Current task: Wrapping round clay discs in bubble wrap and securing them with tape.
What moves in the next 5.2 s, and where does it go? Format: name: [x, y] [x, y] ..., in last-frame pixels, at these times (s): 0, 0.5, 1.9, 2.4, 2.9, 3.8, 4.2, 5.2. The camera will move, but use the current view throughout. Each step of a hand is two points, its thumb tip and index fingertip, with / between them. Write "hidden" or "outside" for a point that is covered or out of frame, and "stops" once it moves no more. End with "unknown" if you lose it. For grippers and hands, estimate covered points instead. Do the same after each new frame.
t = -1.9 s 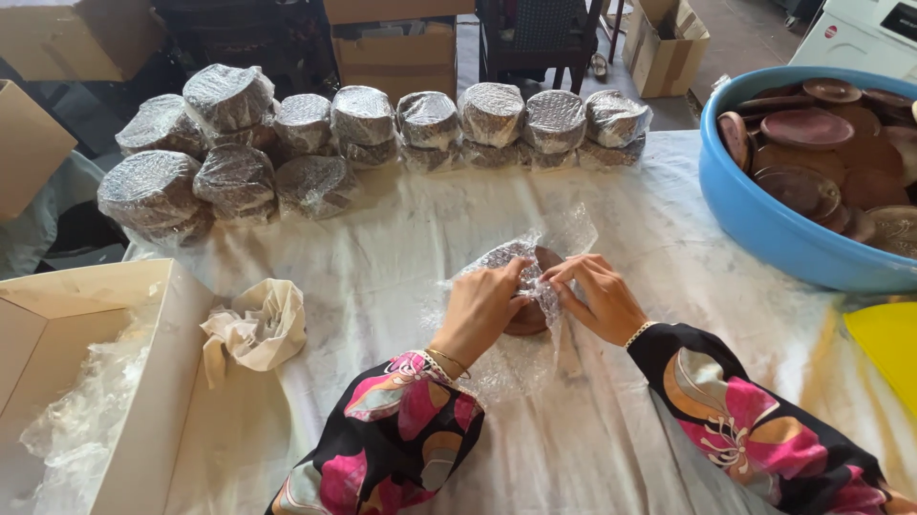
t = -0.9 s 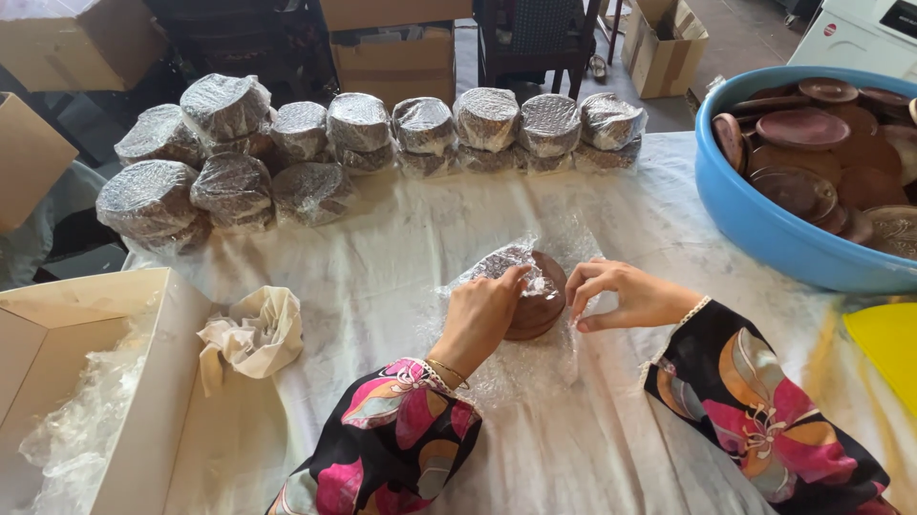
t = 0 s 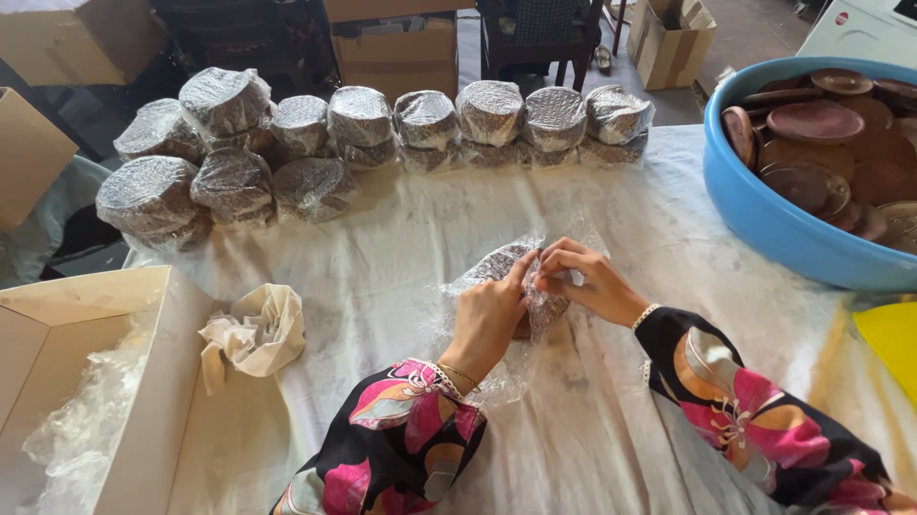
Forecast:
clear bubble wrap sheet: [521, 302] [521, 301] [522, 304] [516, 305] [509, 299] [515, 297] [505, 285] [507, 302]
left hand: [531, 300]/[529, 246] [520, 294]/[521, 247] [515, 303]/[513, 300] [523, 300]/[513, 302] [542, 317]/[534, 288] [535, 300]/[529, 305] [529, 304]/[531, 305] [534, 300]/[517, 312]
right hand: [542, 287]/[546, 279] [535, 284]/[541, 277] [533, 290]/[540, 269] [542, 292]/[542, 284] [558, 298]/[545, 287] [676, 138]/[674, 129] [541, 95]/[520, 112] outside

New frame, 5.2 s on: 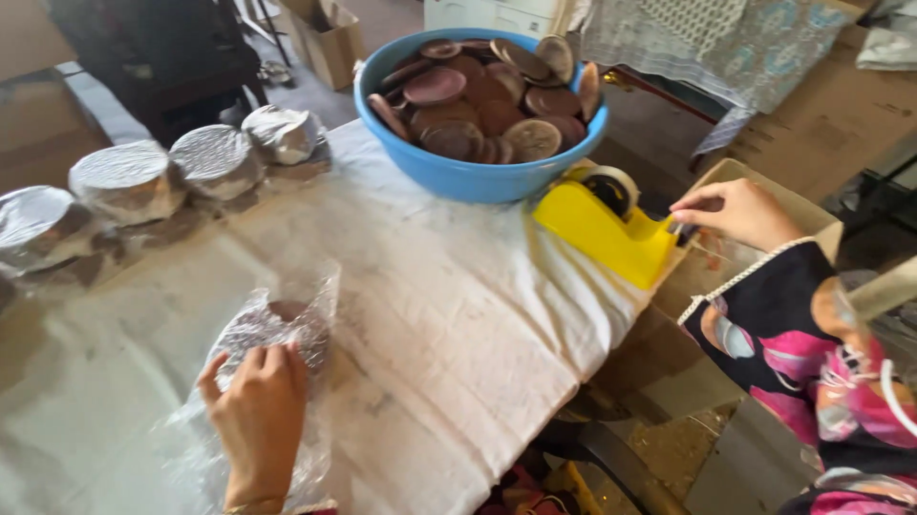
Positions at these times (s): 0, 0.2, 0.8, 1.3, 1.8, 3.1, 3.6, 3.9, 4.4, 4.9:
stack of brown clay discs: [272, 352] [277, 348] [278, 349] [278, 349] [279, 348] [280, 362] [290, 359] [283, 353] [271, 361] [265, 368]
clear bubble wrap sheet: [268, 363] [278, 357] [280, 357] [279, 358] [282, 356] [285, 372] [288, 367] [275, 361] [254, 365] [244, 375]
piece of clear tape: hidden hidden hidden hidden [684, 240] [442, 312] [268, 319] [268, 312] [244, 323] [222, 346]
left hand: [295, 343]/[287, 366] [293, 342]/[283, 367] [293, 343]/[283, 364] [292, 344]/[283, 365] [289, 343]/[281, 361] [277, 350]/[263, 345] [276, 355]/[252, 341] [297, 358]/[281, 361] [318, 364]/[281, 359] [315, 372]/[281, 358]
right hand: [679, 217]/[678, 211] [664, 218]/[665, 214] [667, 201]/[661, 207] [681, 214]/[684, 194] [698, 238]/[707, 232] [450, 316]/[453, 295] [274, 322]/[269, 307] [276, 315]/[273, 298] [260, 331]/[250, 318] [255, 350]/[216, 345]

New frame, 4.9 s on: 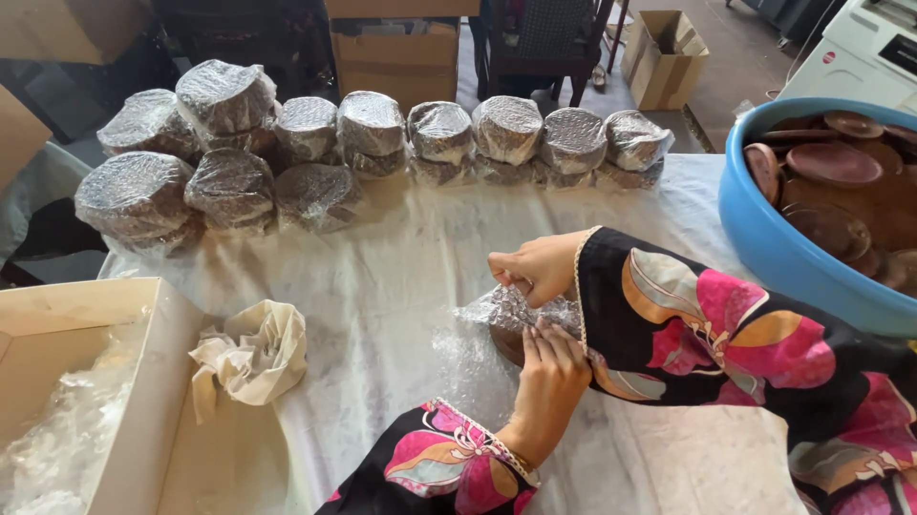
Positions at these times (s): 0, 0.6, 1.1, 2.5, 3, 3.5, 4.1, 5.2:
clear bubble wrap sheet: [513, 316] [511, 318] [527, 310] [520, 313] [521, 315] [523, 316] [530, 316] [540, 331]
left hand: [566, 352]/[547, 323] [578, 352]/[547, 324] [562, 351]/[549, 322] [559, 350]/[547, 325] [559, 351]/[546, 327] [558, 350]/[547, 328] [554, 335]/[546, 329] [534, 302]/[525, 295]
right hand: [530, 303]/[506, 281] [535, 312]/[507, 281] [539, 265]/[544, 239] [565, 318]/[533, 295] [572, 313]/[538, 300] [575, 310]/[541, 298] [599, 286]/[584, 265] [554, 319]/[553, 299]

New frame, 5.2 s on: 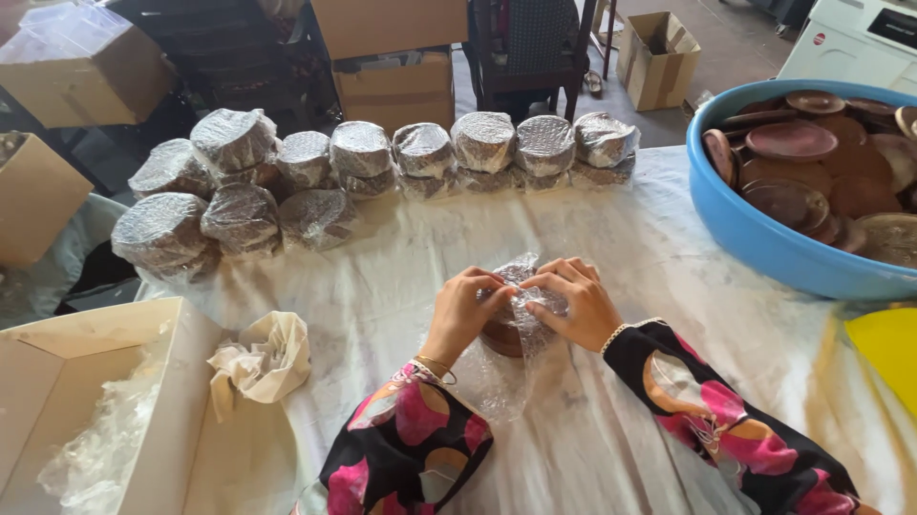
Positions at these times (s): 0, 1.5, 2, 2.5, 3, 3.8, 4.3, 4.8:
left hand: [512, 292]/[505, 287] [533, 308]/[517, 305] [530, 308]/[515, 306] [522, 305]/[509, 304] [525, 313]/[510, 311] [525, 313]/[511, 306] [526, 312]/[510, 307] [509, 310]/[493, 311]

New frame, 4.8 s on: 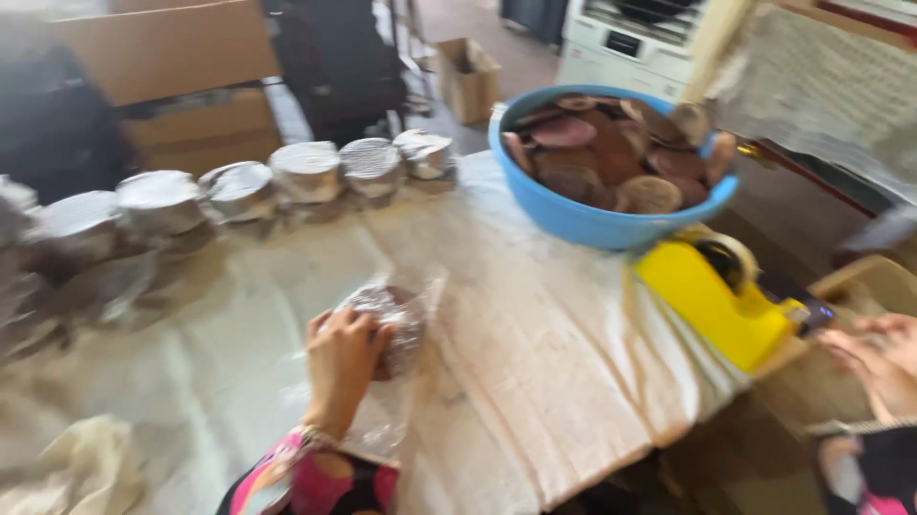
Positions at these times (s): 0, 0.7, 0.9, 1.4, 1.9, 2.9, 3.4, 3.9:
piece of clear tape: [822, 336] [395, 301] [393, 303] [394, 297] [383, 299] [384, 320] [387, 320] hidden
left hand: [389, 324]/[375, 329] [367, 292]/[383, 300] [382, 304]/[392, 306] [382, 301]/[378, 300] [379, 301]/[374, 301] [385, 331]/[377, 329] stops
right hand: [834, 336]/[858, 332] [402, 303]/[402, 286] [397, 303]/[397, 282] [408, 292]/[401, 288] [400, 300]/[394, 293] [395, 321]/[398, 308] stops

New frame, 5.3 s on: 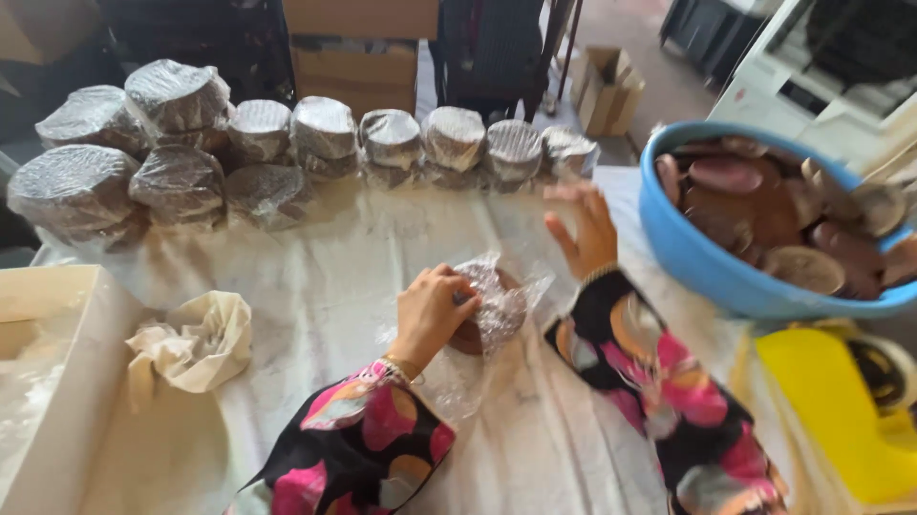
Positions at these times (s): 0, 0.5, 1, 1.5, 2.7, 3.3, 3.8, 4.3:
stack of brown clay discs: [483, 309] [485, 318] [499, 311] [501, 311] [502, 323] [497, 312] stops
clear bubble wrap sheet: [483, 312] [489, 318] [501, 311] [508, 323] [511, 351] [508, 340] [505, 336] [503, 329]
left hand: [479, 301]/[471, 297] [451, 279]/[435, 259] [445, 281]/[437, 274] [447, 269]/[442, 270] [498, 356]/[485, 337] [431, 386]/[452, 364] [461, 373]/[474, 360] [450, 375]/[462, 348]
right hand: [537, 224]/[546, 202] [528, 323]/[538, 305] [563, 288]/[550, 274] [568, 285]/[552, 276] [545, 317]/[547, 303] [569, 322]/[547, 312] [558, 333]/[542, 315] [566, 340]/[554, 317]

